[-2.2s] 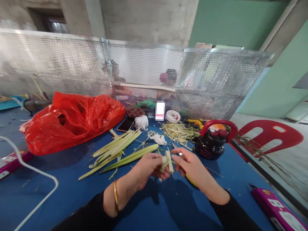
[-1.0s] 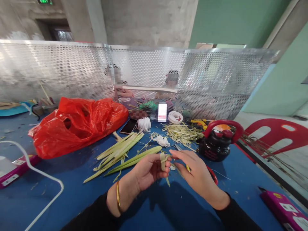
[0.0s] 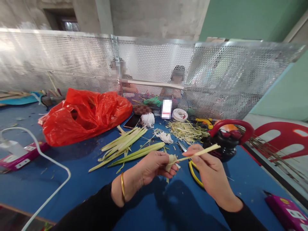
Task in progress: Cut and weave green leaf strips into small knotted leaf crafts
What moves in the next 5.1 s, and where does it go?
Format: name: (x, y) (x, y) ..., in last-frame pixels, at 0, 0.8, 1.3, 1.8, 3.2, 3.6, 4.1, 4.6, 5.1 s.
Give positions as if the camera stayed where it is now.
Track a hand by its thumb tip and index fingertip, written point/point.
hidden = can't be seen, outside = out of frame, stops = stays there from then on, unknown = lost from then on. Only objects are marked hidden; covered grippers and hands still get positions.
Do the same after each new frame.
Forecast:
pale green woven leaf strip: (172, 160) (170, 159) (170, 159) (171, 160) (181, 176) (181, 176) (180, 174) (176, 164) (171, 155)
left hand: (177, 159)/(178, 165) (172, 157)/(177, 161) (171, 157)/(176, 161) (172, 159)/(176, 162) (184, 179)/(186, 184) (181, 180)/(188, 182) (183, 163)/(188, 177) (175, 157)/(181, 169) (168, 149)/(174, 154)
right hand: (190, 155)/(185, 156) (191, 153)/(184, 151) (190, 154)/(183, 153) (186, 156)/(178, 154) (196, 148)/(194, 150) (184, 151)/(183, 154) (183, 153)/(179, 149) (186, 152)/(186, 159) (193, 151)/(190, 154)

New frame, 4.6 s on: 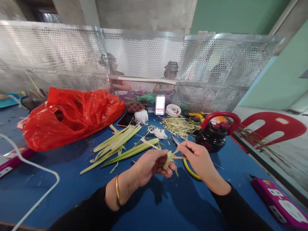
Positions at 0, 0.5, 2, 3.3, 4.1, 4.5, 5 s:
pale green woven leaf strip: (169, 158) (164, 151) (163, 152) (167, 158) (162, 154) (165, 154) (170, 164)
left hand: (168, 152)/(175, 164) (161, 145)/(168, 149) (168, 150)/(167, 151) (175, 159)/(171, 156) (166, 145)/(166, 151) (170, 149)/(169, 154) (180, 164)/(176, 169)
right hand: (178, 147)/(179, 153) (185, 145)/(182, 148) (162, 158)/(162, 169) (178, 146)/(179, 152) (181, 146)/(182, 151) (188, 141)/(186, 139) (173, 151)/(175, 157)

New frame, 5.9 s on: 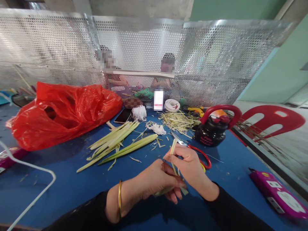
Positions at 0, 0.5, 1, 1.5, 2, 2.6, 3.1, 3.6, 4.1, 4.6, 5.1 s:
pale green woven leaf strip: (176, 176) (169, 155) (170, 159) (163, 149) (163, 148) (168, 159) (171, 164) (167, 152) (168, 156) (161, 147) (161, 152)
left hand: (188, 186)/(185, 191) (166, 145)/(175, 155) (176, 155)/(175, 164) (163, 142)/(168, 147) (167, 146)/(166, 149) (174, 161)/(175, 168) (178, 171)/(178, 177) (165, 146)/(170, 152) (174, 153)/(173, 160) (168, 148)/(166, 147) (168, 148)/(166, 148)
right hand: (166, 155)/(167, 162) (183, 136)/(181, 151) (171, 146)/(176, 154) (169, 146)/(166, 150) (169, 154)/(170, 161) (170, 151)/(169, 154) (169, 154)/(171, 160) (174, 142)/(174, 155) (171, 145)/(171, 151) (161, 157)/(160, 163) (163, 159)/(166, 167)

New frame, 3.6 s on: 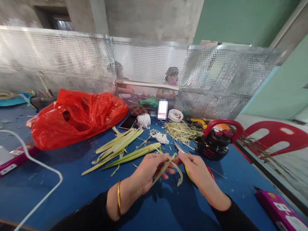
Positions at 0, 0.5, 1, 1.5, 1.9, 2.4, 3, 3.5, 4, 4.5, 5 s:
pale green woven leaf strip: (171, 161) (172, 166) (165, 156) (166, 161) (164, 156) (167, 156) (170, 161) (170, 164) (170, 162) (172, 165) (170, 161)
left hand: (169, 155)/(173, 162) (178, 163)/(176, 170) (172, 157)/(170, 156) (173, 158)/(171, 157) (170, 154)/(169, 152) (171, 154)/(169, 155) (175, 159)/(173, 161) (175, 160)/(173, 164) (173, 159)/(172, 161) (176, 162)/(176, 169) (171, 158)/(172, 161)
right hand: (178, 151)/(177, 165) (175, 155)/(175, 161) (164, 165)/(164, 172) (167, 168)/(169, 177) (168, 167)/(168, 174) (171, 159)/(171, 167) (173, 156)/(170, 164) (175, 154)/(172, 158) (168, 163)/(170, 171) (173, 157)/(170, 160) (175, 154)/(172, 159)

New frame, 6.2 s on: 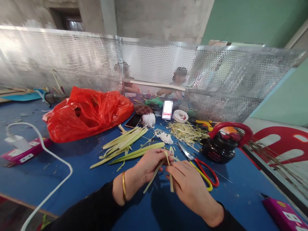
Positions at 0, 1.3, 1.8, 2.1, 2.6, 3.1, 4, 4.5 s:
pale green woven leaf strip: (166, 160) (175, 162) (172, 158) (173, 160) (176, 168) (175, 168) (175, 166) (176, 164)
left hand: (172, 154)/(171, 157) (180, 159)/(177, 163) (173, 157)/(170, 157) (177, 161)/(174, 160) (182, 170)/(181, 171) (181, 169)/(180, 172) (176, 168)/(175, 168) (176, 166)/(175, 168)
right hand: (171, 174)/(165, 172) (179, 156)/(180, 164) (175, 162)/(173, 164) (177, 164)/(174, 165) (179, 159)/(182, 166) (177, 159)/(180, 165) (193, 161)/(191, 168) (188, 159)/(187, 161)

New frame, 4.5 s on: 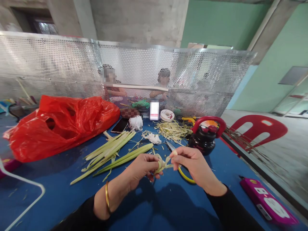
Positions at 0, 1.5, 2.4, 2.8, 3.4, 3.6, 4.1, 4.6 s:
pale green woven leaf strip: (161, 165) (161, 165) (161, 164) (161, 165) (161, 168) (162, 172) (164, 171) (172, 178)
left hand: (162, 167)/(162, 168) (162, 162)/(165, 167) (162, 163)/(165, 169) (161, 164)/(165, 170) (162, 166)/(167, 173) (165, 166)/(168, 174) (167, 178)/(170, 177) (172, 185)/(172, 188)
right hand: (171, 157)/(171, 159) (170, 160)/(169, 166) (168, 162)/(167, 167) (169, 162)/(168, 168) (166, 163)/(161, 161) (165, 167)/(163, 165) (165, 167)/(166, 170) (171, 153)/(173, 160)

